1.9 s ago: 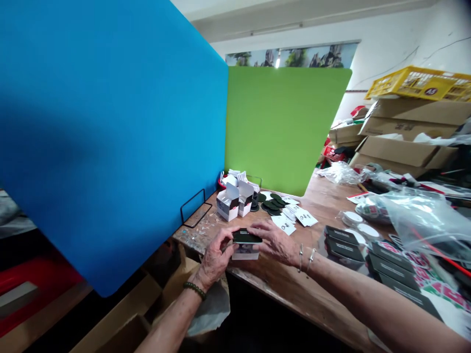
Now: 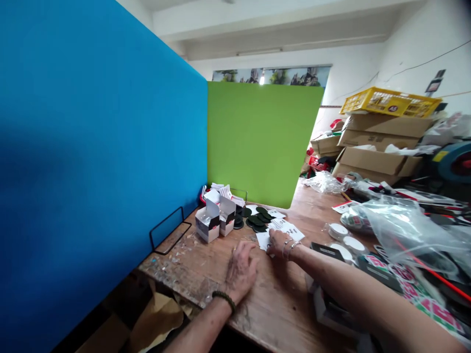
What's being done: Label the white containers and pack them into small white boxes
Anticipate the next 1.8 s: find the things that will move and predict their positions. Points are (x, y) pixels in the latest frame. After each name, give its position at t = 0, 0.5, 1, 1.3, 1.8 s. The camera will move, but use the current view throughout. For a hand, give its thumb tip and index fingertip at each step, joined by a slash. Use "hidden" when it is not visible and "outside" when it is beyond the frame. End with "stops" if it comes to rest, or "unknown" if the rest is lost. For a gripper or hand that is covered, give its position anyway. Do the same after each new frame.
white printed card: (265, 239) (266, 234) (275, 230) (263, 235) (248, 242)
black round pad: hidden hidden hidden (252, 232) (251, 249)
left hand: (256, 260)/(262, 249) (262, 221)/(258, 218) (255, 214)/(258, 214) (247, 228)/(248, 234) (216, 236)/(198, 221)
right hand: (270, 252)/(271, 237) (273, 250)/(270, 233) (278, 231)/(280, 233) (258, 222)/(257, 230) (255, 243)/(250, 240)

